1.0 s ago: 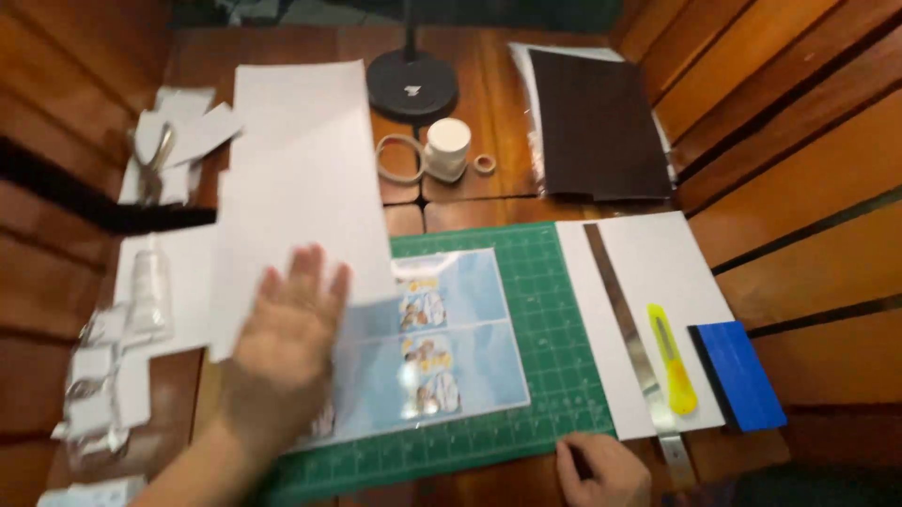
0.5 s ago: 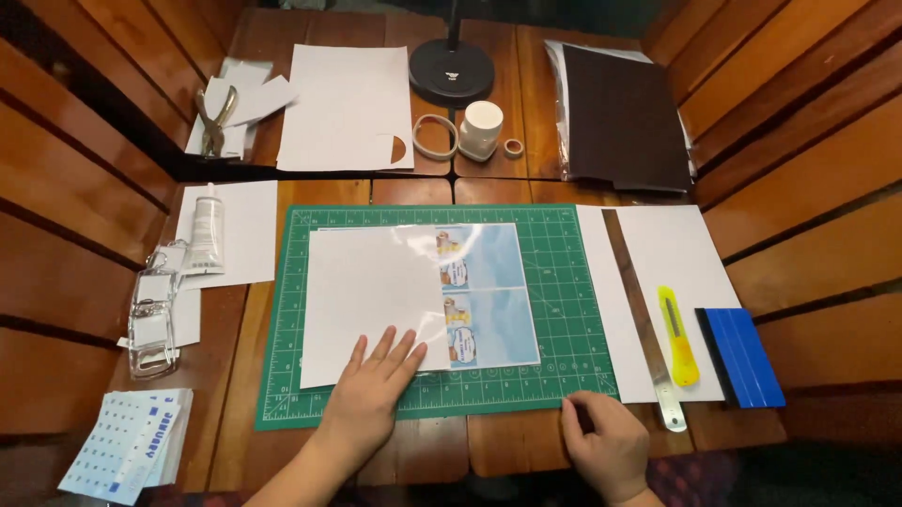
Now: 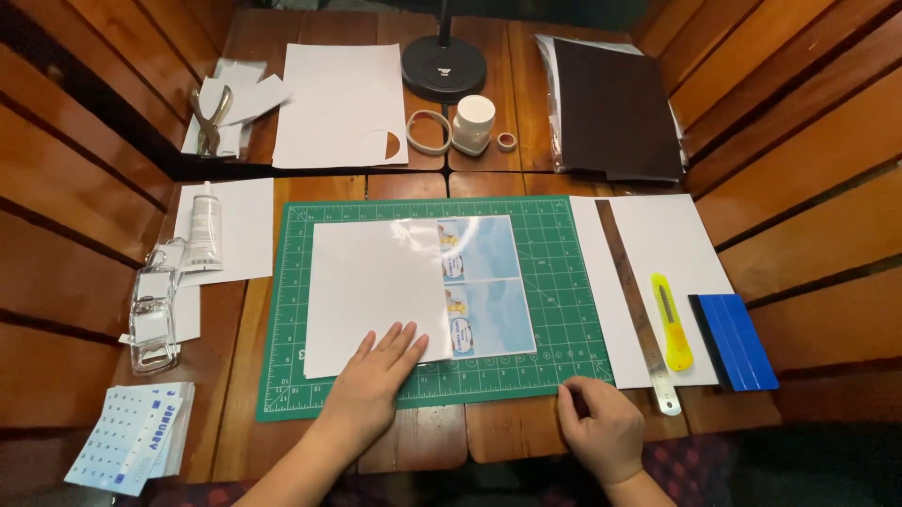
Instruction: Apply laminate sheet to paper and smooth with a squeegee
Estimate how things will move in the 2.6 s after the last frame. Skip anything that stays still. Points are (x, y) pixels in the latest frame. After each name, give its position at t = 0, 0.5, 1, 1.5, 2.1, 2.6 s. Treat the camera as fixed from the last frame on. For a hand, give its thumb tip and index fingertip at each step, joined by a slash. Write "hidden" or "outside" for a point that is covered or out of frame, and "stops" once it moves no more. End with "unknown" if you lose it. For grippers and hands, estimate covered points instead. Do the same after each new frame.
left hand: (384, 375)/(423, 339) (386, 374)/(424, 342) (400, 371)/(423, 343) (404, 371)/(423, 343) (408, 370)/(423, 343) (415, 372)/(423, 342)

